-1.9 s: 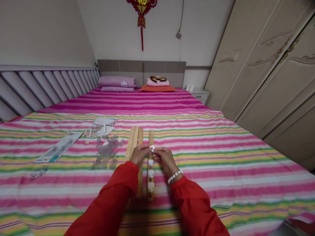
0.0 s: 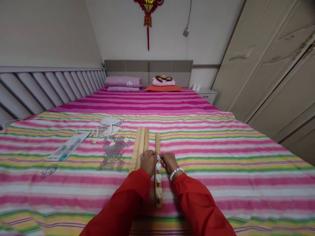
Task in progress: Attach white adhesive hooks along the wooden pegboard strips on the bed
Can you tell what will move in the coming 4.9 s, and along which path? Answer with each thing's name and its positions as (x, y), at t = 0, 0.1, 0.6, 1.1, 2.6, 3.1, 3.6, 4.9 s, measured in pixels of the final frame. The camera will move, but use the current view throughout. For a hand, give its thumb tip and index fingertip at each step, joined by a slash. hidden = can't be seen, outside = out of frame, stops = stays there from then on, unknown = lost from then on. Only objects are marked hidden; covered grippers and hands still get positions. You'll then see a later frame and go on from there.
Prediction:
white adhesive hook: hidden hidden hidden hidden (156, 160) (156, 157) (162, 165) (158, 145)
left hand: (157, 157)/(158, 157) (157, 157)/(158, 157) (133, 139)/(136, 138) (126, 141)/(124, 141) (157, 157)/(157, 161) (159, 159)/(157, 159) (165, 163)/(162, 164) (160, 145)/(157, 143)
right hand: (159, 154)/(162, 157) (159, 154)/(162, 157) (161, 150)/(162, 158) (161, 151)/(163, 157) (159, 159)/(160, 160) (158, 162)/(159, 156) (160, 158)/(161, 160) (159, 145)/(159, 143)

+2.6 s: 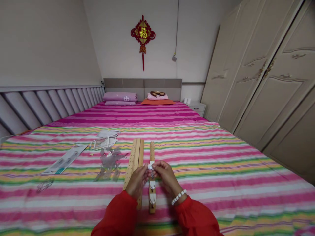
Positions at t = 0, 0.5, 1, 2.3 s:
white adhesive hook: (150, 167) (150, 164) (156, 171) (152, 155)
left hand: (151, 164)/(151, 168) (153, 166)/(151, 167) (158, 169)/(156, 171) (154, 155)/(151, 152)
right hand: (152, 165)/(154, 167) (151, 168)/(153, 163) (153, 165)/(155, 167) (153, 154)/(153, 152)

